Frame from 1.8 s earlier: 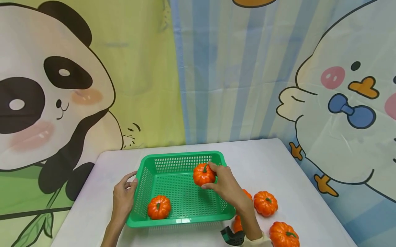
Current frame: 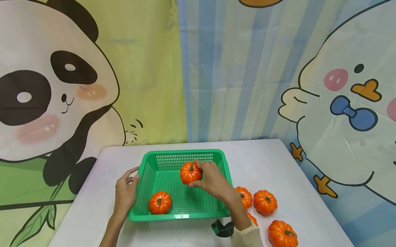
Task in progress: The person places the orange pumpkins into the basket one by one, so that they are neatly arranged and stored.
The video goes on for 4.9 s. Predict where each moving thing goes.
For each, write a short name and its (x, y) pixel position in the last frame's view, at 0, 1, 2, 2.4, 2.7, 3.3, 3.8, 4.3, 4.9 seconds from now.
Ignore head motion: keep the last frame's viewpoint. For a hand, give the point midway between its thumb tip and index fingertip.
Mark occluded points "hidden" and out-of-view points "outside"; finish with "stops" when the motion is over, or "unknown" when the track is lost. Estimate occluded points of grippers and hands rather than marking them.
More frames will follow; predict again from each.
small orange pumpkin: (191, 174) (183, 173) (177, 172) (175, 173) (173, 173) (171, 176) (168, 177) (167, 179) (165, 180)
right hand: (188, 173) (179, 179) (174, 177) (173, 179) (171, 178) (168, 178) (165, 178) stops

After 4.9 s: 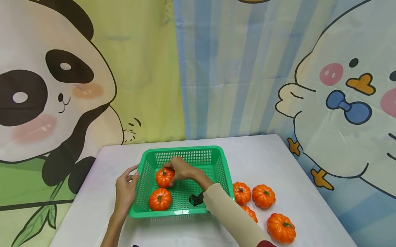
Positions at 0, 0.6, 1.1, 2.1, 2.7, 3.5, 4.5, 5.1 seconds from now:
right hand: (163, 176) (163, 177) (163, 177) (171, 171) (185, 169) (203, 166) (230, 173) (237, 186)

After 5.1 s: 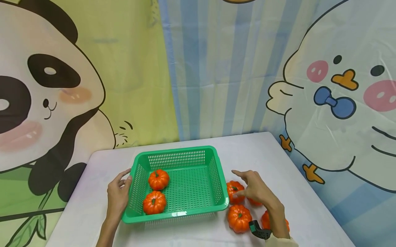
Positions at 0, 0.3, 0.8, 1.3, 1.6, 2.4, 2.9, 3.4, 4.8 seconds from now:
small orange pumpkin: (235, 192) (235, 192) (235, 191) (235, 190) (235, 189) (237, 186) (238, 184) (240, 181) (240, 178)
right hand: (231, 184) (232, 190) (232, 192) (231, 191) (231, 190) (234, 186) (236, 184) (238, 182) (238, 178)

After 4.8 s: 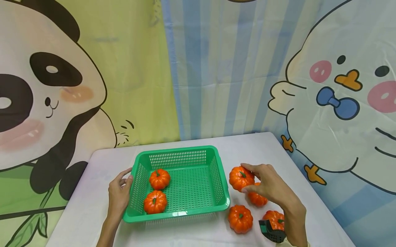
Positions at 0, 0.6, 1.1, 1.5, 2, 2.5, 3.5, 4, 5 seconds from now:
small orange pumpkin: (241, 178) (237, 179) (230, 179) (224, 181) (217, 182) (213, 184) (200, 190) (193, 193) (187, 196)
right hand: (239, 179) (234, 179) (228, 180) (222, 184) (216, 184) (210, 185) (197, 191) (190, 195) (183, 197)

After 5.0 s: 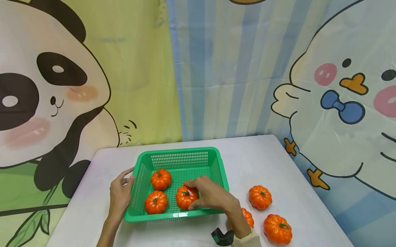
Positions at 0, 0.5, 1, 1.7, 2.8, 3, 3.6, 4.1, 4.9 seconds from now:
right hand: (183, 198) (181, 201) (178, 203) (176, 204) (176, 205) (177, 206) (178, 203) (182, 196) (218, 183)

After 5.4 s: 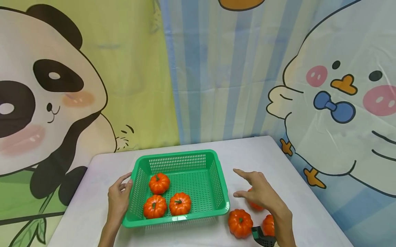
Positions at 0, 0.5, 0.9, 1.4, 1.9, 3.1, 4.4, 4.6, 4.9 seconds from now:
small orange pumpkin: (257, 200) (257, 200) (257, 200) (257, 200) (258, 197) (254, 192) (249, 188) (249, 187) (247, 183)
right hand: (233, 184) (245, 187) (253, 193) (255, 196) (256, 199) (253, 194) (248, 191) (247, 189) (246, 187)

